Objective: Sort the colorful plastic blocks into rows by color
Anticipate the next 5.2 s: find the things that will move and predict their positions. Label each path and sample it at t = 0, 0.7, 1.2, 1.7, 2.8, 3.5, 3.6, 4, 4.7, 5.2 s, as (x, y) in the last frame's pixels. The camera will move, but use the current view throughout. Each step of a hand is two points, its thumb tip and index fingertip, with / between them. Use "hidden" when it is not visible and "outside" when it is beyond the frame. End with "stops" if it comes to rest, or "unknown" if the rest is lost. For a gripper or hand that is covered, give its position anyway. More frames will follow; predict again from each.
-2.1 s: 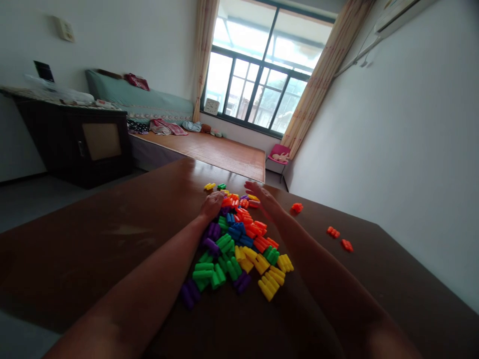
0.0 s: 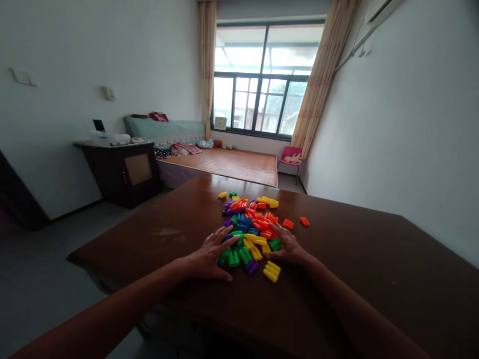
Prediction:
pile of colorful plastic blocks: (249, 229) (239, 216) (242, 220) (248, 226) (270, 248) (272, 247) (272, 245) (273, 243) (285, 232) (285, 226)
left hand: (228, 282)/(240, 239) (229, 226)/(230, 208) (218, 199)/(217, 196) (243, 209)/(242, 200) (240, 189)/(239, 192) (288, 213)/(289, 216) (283, 213)/(285, 213) (228, 275)/(238, 238) (277, 251)/(278, 229) (271, 235)/(276, 229)
right hand: (269, 256)/(270, 226) (240, 199)/(236, 192) (306, 218)/(305, 215) (306, 220)/(306, 218) (301, 222)/(299, 218) (308, 212)/(299, 211) (314, 211)/(303, 211) (317, 214)/(307, 216) (317, 246)/(306, 233) (290, 262)/(280, 251)

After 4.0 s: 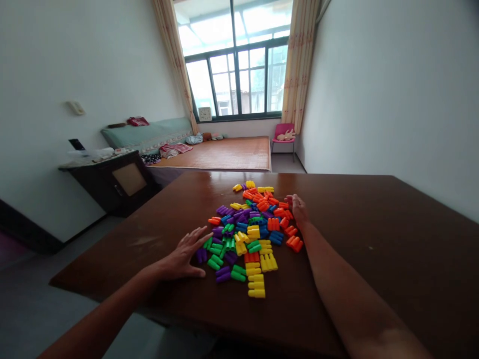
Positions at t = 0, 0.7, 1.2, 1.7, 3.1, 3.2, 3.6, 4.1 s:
pile of colorful plastic blocks: (251, 231) (257, 220) (258, 213) (260, 223) (263, 224) (262, 225) (265, 223) (265, 227)
left hand: (202, 273)/(211, 235) (251, 240)/(252, 218) (242, 226)/(249, 218) (228, 214)/(230, 208) (241, 261)/(255, 254) (239, 278)/(255, 272) (254, 238)/(263, 231) (257, 234)/(263, 215)
right hand: (294, 194)/(286, 197) (279, 232)/(271, 220) (259, 250)/(250, 241) (292, 208)/(290, 205) (302, 205)/(296, 205) (300, 205)/(294, 206) (301, 204)/(294, 204) (298, 203)/(289, 201)

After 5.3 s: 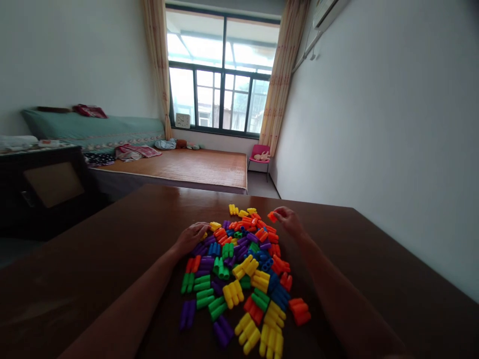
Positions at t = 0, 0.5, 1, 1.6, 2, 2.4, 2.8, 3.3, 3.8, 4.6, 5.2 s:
orange plastic block: (273, 216) (297, 224) (297, 224) (295, 219) (294, 218) stops
orange plastic block: hidden hidden hidden (269, 230) (269, 230) (269, 230) (278, 233) (304, 221) (304, 219) (299, 216) (299, 216)
orange plastic block: (273, 237) (273, 237) (273, 237) (273, 237) (273, 237) (273, 237) (273, 237) (273, 237) (273, 237) (274, 241) (294, 230)
right hand: (274, 216)/(274, 215) (304, 224)/(304, 222) (301, 222)/(300, 221) (296, 223)/(292, 218) (294, 220)/(292, 214) (283, 217)/(281, 214) (276, 229)/(276, 228) (312, 217)/(316, 225) (305, 222)/(302, 219) (277, 246)/(272, 240) (296, 234)/(293, 227)

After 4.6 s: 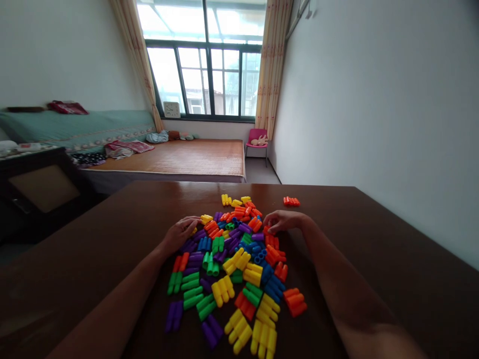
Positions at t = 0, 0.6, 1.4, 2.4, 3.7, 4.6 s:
orange plastic block: (268, 229) (290, 216) (291, 200) hidden hidden hidden
orange plastic block: (255, 224) (255, 224) (255, 224) (283, 211) (289, 208) (289, 208)
right hand: (272, 234)/(267, 228) (293, 220)/(289, 213) (285, 200)/(291, 197) (281, 210)/(285, 209) (241, 215)/(235, 206) (282, 211)/(272, 207)

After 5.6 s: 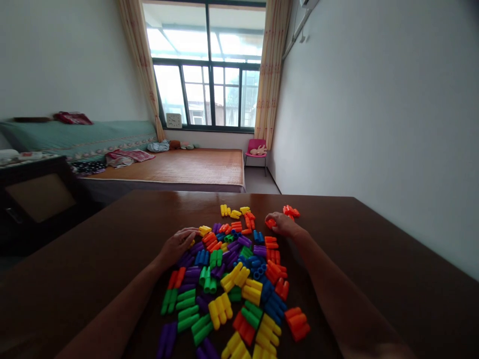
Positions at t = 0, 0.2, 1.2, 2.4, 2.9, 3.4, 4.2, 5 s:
orange plastic block: (271, 222) (270, 223) (306, 214) (304, 214) (304, 214) (303, 218) (302, 224) hidden
right hand: (274, 227)/(266, 222) (274, 229)/(267, 223) (307, 217)/(306, 212) (262, 222)/(260, 219) (262, 226)/(260, 220) (299, 207)/(295, 202) (296, 222)/(295, 218) (287, 224)/(284, 218)

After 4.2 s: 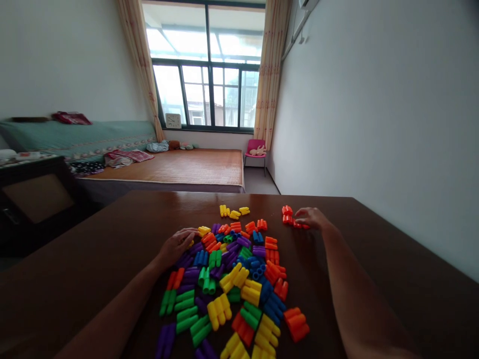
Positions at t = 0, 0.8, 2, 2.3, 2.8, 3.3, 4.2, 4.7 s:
orange plastic block: (287, 219) (284, 223) (297, 224) (293, 223) stops
orange plastic block: (262, 224) (262, 224) (262, 224) (262, 224) (262, 224) (301, 205) (295, 212) hidden
orange plastic block: (250, 227) (250, 227) (250, 227) (250, 227) (250, 227) (250, 227) (250, 227) (284, 198)
right hand: (295, 222)/(295, 218) (287, 224)/(283, 218) (303, 216)/(307, 220) (297, 221)/(301, 221) (268, 223)/(264, 215) (298, 208)/(300, 202) (263, 215)/(258, 209) (283, 201)/(283, 199)

